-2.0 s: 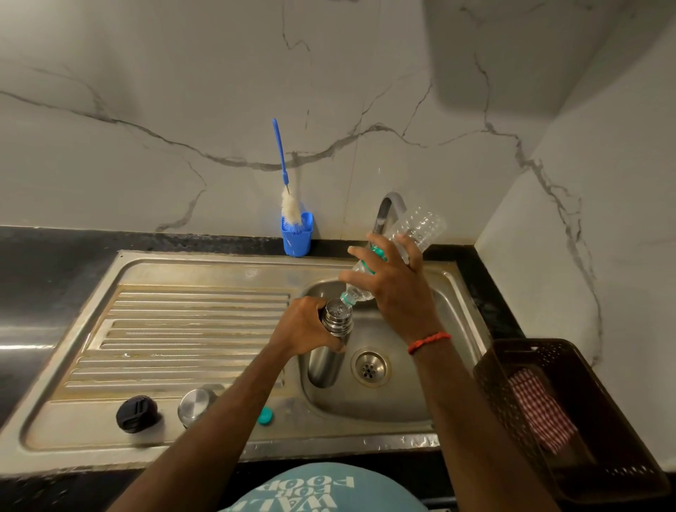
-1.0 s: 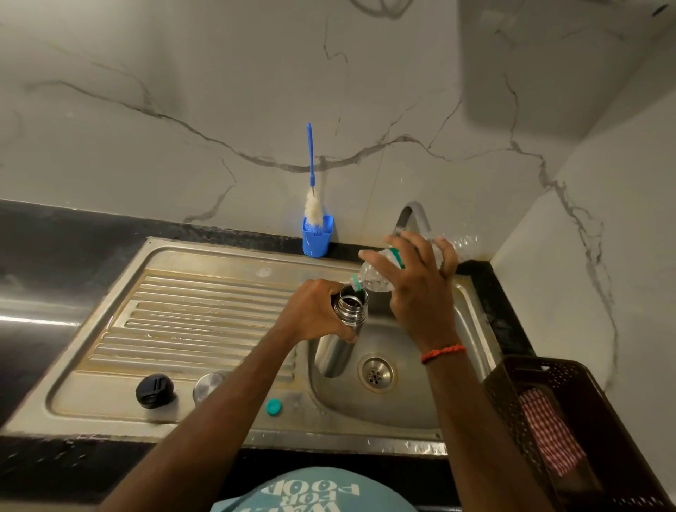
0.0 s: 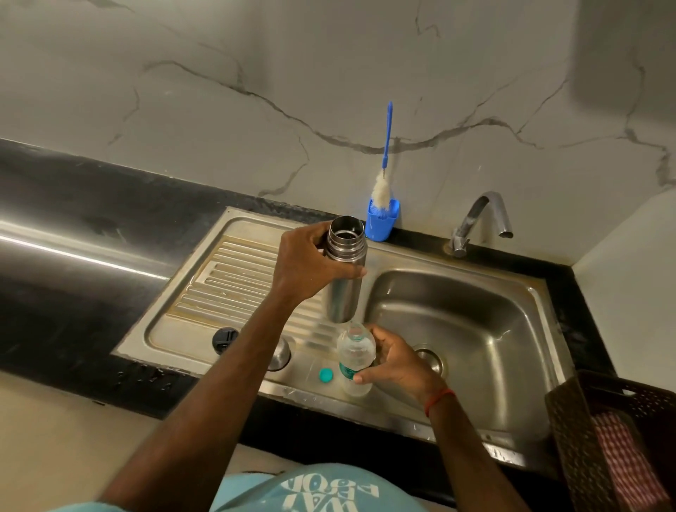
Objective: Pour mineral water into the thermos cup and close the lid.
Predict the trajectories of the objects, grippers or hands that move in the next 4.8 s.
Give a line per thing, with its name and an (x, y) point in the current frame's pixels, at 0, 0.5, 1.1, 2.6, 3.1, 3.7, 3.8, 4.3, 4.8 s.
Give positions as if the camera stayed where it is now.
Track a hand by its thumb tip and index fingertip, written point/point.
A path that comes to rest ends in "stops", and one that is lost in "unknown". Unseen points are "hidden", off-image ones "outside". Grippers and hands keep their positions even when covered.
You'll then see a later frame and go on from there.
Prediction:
stainless steel thermos flask: (343, 270) (321, 267) (308, 264) (200, 261) (161, 291) (160, 310) stops
clear plastic water bottle with green label: (356, 361) (350, 363) (332, 364) stops
black thermos stopper: (224, 340) (224, 340) (224, 340) (224, 340) (224, 340) (223, 339) (225, 325) (184, 236) (155, 267)
left hand: (365, 270)/(345, 229) (340, 262)/(321, 223) (326, 257)/(306, 221) (220, 247)/(198, 217) (182, 285)/(161, 248) (183, 304)/(163, 266) (186, 305)/(163, 266) (186, 303)/(170, 265) (181, 287)/(166, 262)
right hand: (358, 383)/(353, 338) (355, 397)/(344, 337) (368, 342)/(357, 311) (295, 292)/(284, 258) (214, 335)/(212, 308) (231, 343)/(214, 323) (230, 331)/(214, 310) (194, 255)/(164, 221) (159, 274)/(127, 258)

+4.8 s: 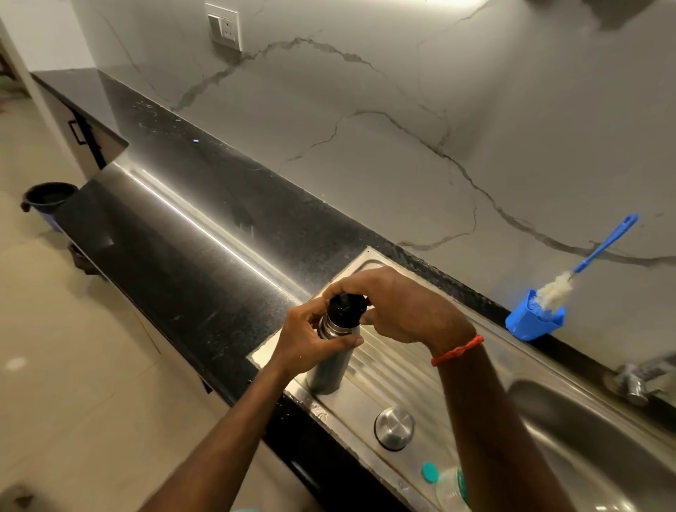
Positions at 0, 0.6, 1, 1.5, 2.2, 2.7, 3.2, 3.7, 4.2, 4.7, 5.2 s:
black thermos stopper: (345, 309) (343, 312) (336, 311) (337, 307) (341, 310) (341, 318) (341, 317) (338, 322) (334, 319) (332, 311) (334, 313)
left hand: (361, 338)/(350, 305) (359, 341)/(349, 307) (354, 339)/(351, 299) (351, 336)/(348, 313) (355, 341)/(344, 312) (355, 342)/(342, 301) (355, 341)/(340, 297) (354, 341)/(341, 303) (351, 343)/(347, 310) (352, 341)/(336, 329) (352, 339)/(343, 329)
right hand: (352, 321)/(328, 293) (337, 329)/(327, 279) (322, 322)/(324, 294) (315, 317)/(338, 298) (334, 332)/(326, 300) (335, 339)/(325, 308) (334, 341)/(321, 308) (325, 334)/(324, 306) (326, 335)/(322, 304) (314, 308)/(348, 305) (312, 320)/(343, 293)

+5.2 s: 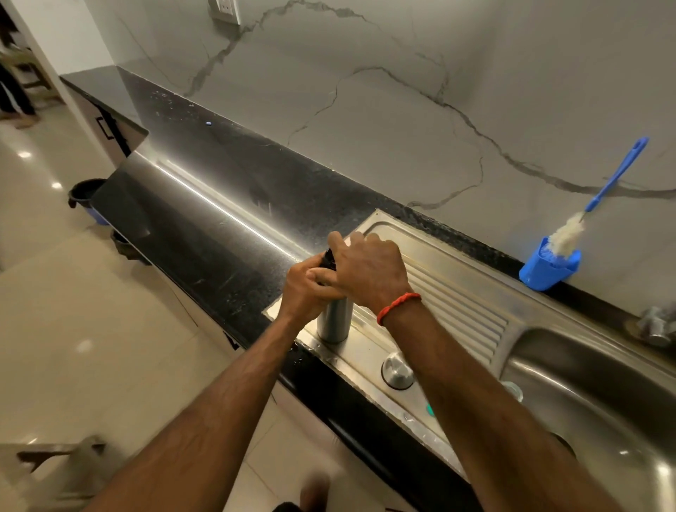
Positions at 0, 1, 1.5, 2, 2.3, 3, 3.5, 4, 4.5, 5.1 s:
black thermos stopper: (330, 260) (340, 261) (339, 264) (337, 273) hidden hidden hidden hidden hidden hidden
steel thermos cup lid: (397, 371) (396, 376) (388, 322) (334, 253) (330, 264) (333, 262) (333, 265) stops
left hand: (351, 284)/(341, 276) (356, 288)/(342, 261) (356, 286)/(342, 258) (358, 294)/(333, 251) (356, 292)/(333, 250) (356, 294)/(335, 262) (356, 295)/(336, 263) (358, 294)/(336, 265) (355, 297)/(333, 263) (354, 296)/(335, 258)
right hand: (309, 266)/(339, 242) (374, 365)/(394, 341) (385, 328)/(387, 298) (341, 271)/(315, 245) (337, 280)/(318, 253) (316, 267)/(343, 245) (315, 265)/(338, 247) (308, 249)/(344, 259) (311, 252)/(345, 257) (320, 284)/(317, 257)

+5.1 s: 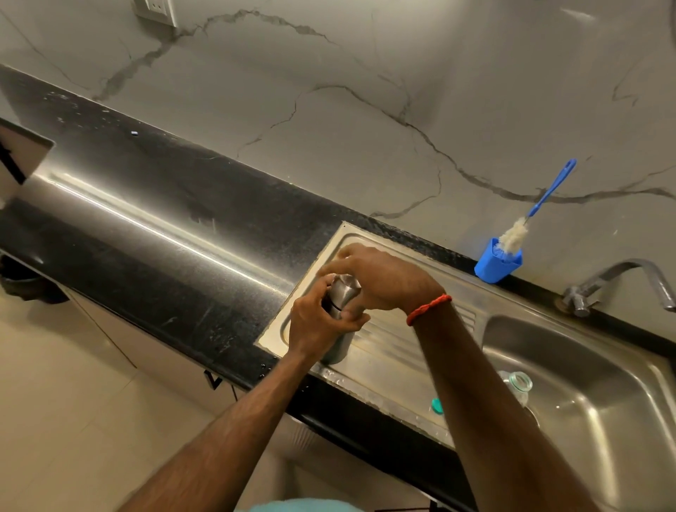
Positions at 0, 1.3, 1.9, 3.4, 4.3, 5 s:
clear plastic water bottle with green label: (513, 392) (513, 392) (513, 392) (446, 328) (449, 338) (457, 336)
teal plastic bottle cap: (437, 405) (437, 405) (437, 405) (467, 347) (482, 316) (486, 309)
left hand: (369, 315)/(340, 279) (360, 284)/(339, 256) (508, 397)/(504, 339) (465, 348)/(439, 313) (459, 362)/(443, 313) (472, 359)/(446, 308)
right hand: (339, 309)/(328, 281) (367, 252)/(385, 227) (520, 293)/(529, 283) (467, 354)/(466, 339) (483, 327)/(473, 298) (476, 310)/(481, 302)

